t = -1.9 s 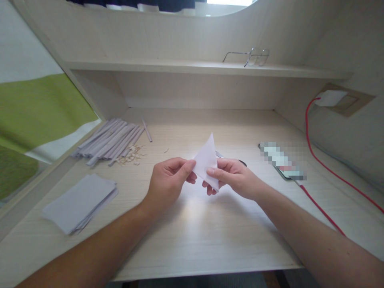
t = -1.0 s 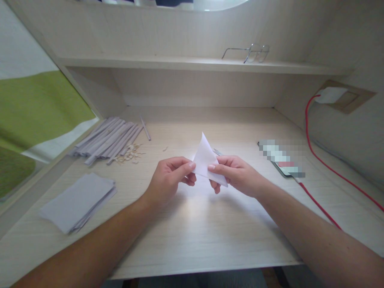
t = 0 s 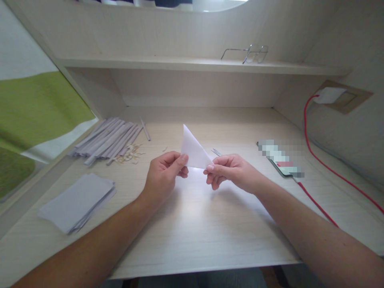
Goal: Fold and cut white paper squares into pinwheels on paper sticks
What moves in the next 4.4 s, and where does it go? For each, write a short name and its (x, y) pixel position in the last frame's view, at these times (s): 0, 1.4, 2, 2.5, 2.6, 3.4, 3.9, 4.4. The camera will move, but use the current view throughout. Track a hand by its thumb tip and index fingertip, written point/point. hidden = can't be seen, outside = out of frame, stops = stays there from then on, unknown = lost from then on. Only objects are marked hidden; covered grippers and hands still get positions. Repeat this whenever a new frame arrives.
folded white paper square: (193, 152) (206, 173) (208, 174) (208, 173) (209, 174) (203, 182) (202, 182) (203, 186)
left hand: (190, 156)/(188, 166) (200, 175)/(198, 187) (202, 177)/(197, 189) (201, 176)/(198, 187) (202, 176)/(199, 187) (204, 177)/(197, 190) stops
right hand: (207, 168)/(207, 177) (214, 159)/(210, 161) (217, 155)/(217, 156) (219, 153)/(217, 154) (219, 153)/(217, 154) (210, 163)/(212, 164) (212, 162)/(212, 164) (212, 161)/(213, 163)

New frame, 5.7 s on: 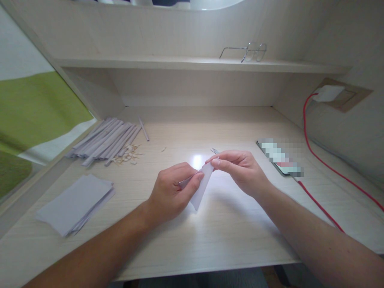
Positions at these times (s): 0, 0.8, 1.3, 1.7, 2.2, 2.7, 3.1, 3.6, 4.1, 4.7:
folded white paper square: (202, 184) (204, 173) (204, 173) (204, 174) (205, 175) (207, 173) (205, 167) (194, 156) (200, 164) (206, 174)
left hand: (201, 176)/(200, 187) (199, 171)/(196, 184) (199, 171)/(196, 182) (200, 169)/(197, 183) (202, 172)/(199, 182) (205, 176)/(203, 183) (203, 172)/(201, 180) (195, 163)/(193, 172) (200, 167)/(198, 176) (205, 176)/(200, 185)
right hand: (211, 163)/(207, 164) (219, 151)/(215, 155) (211, 159)/(214, 170) (212, 158)/(213, 169) (212, 159)/(217, 171) (207, 168)/(203, 171) (204, 173)/(200, 178) (201, 180)/(206, 188) (203, 172)/(207, 185) (216, 151)/(213, 162)

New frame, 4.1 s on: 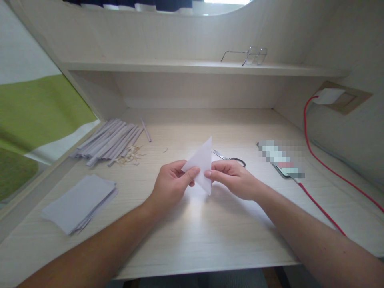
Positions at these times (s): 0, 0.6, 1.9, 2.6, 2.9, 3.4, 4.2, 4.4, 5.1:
folded white paper square: (202, 165) (207, 175) (203, 174) (199, 181) (195, 183) (194, 157) (192, 160) (191, 158) (187, 154)
black-handled scissors: (226, 158) (226, 158) (226, 158) (226, 158) (226, 158) (226, 158) (224, 169) (222, 170) (223, 177)
left hand: (202, 168)/(199, 177) (206, 177)/(201, 185) (195, 163)/(191, 169) (191, 159)/(190, 171) (189, 155)/(186, 169) (196, 162)/(195, 173) (193, 163)/(192, 165) (191, 163)/(190, 165) (186, 160)/(185, 162)
right hand: (204, 173)/(208, 186) (217, 153)/(214, 163) (206, 175)/(209, 181) (205, 172)/(208, 176) (205, 175)/(208, 182) (226, 159)/(232, 165) (234, 175)/(238, 177) (232, 174)/(238, 176) (232, 183)/(236, 180)

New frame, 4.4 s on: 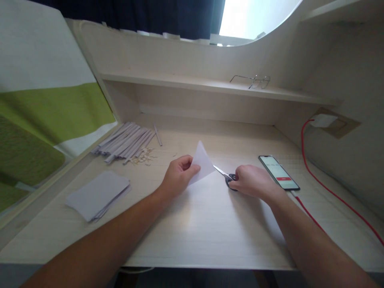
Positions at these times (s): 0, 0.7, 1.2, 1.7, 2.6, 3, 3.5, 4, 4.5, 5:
folded white paper square: (202, 163) (198, 159) (196, 160) (195, 155) (202, 186) (199, 166) (192, 160) stops
black-handled scissors: (227, 177) (228, 184) (221, 188) (229, 165) (221, 170) (221, 169) (214, 175) stops
left hand: (202, 168)/(200, 169) (197, 165)/(195, 166) (195, 164)/(191, 166) (196, 160)/(193, 161) (204, 167)/(203, 176) (202, 163)/(199, 171) (195, 155)/(192, 159) (196, 156)/(194, 160) (197, 157)/(194, 161) (199, 160)/(193, 170)
right hand: (235, 183)/(240, 185) (235, 190)/(238, 188) (229, 191)/(232, 189) (218, 169)/(225, 177) (210, 185)/(215, 189) (209, 187)/(212, 183) (207, 193)/(216, 194) stops

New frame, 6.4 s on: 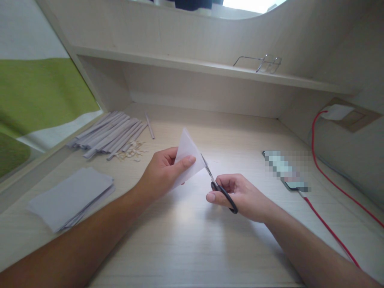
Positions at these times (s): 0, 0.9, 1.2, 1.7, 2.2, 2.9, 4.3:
folded white paper square: (188, 158) (188, 158) (188, 157) (188, 159) (191, 168) (191, 172) (196, 183)
left hand: (198, 158)/(190, 167) (198, 158)/(189, 168) (198, 158)/(189, 168) (194, 153)/(190, 163) (199, 161)/(194, 172) (200, 164)/(197, 174) (207, 175)/(203, 185)

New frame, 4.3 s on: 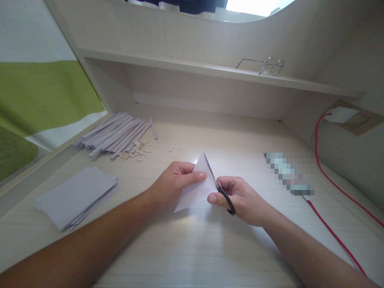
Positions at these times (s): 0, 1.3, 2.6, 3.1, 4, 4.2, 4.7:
folded white paper square: (199, 184) (200, 187) (190, 170) (195, 177) (207, 162) (207, 168) (210, 183)
black-handled scissors: (217, 185) (217, 184) (222, 165) (217, 164) stops
left hand: (210, 176)/(206, 186) (213, 181)/(209, 193) (200, 162)/(197, 169) (208, 166)/(202, 179) (204, 171)/(202, 163) (205, 169)/(202, 165) (206, 179)/(208, 176)
right hand: (205, 199)/(214, 202) (205, 195)/(211, 200) (222, 172)/(231, 170) (207, 171)/(210, 177) (220, 164)/(220, 166) (219, 167)/(220, 161) (215, 176)/(212, 180)

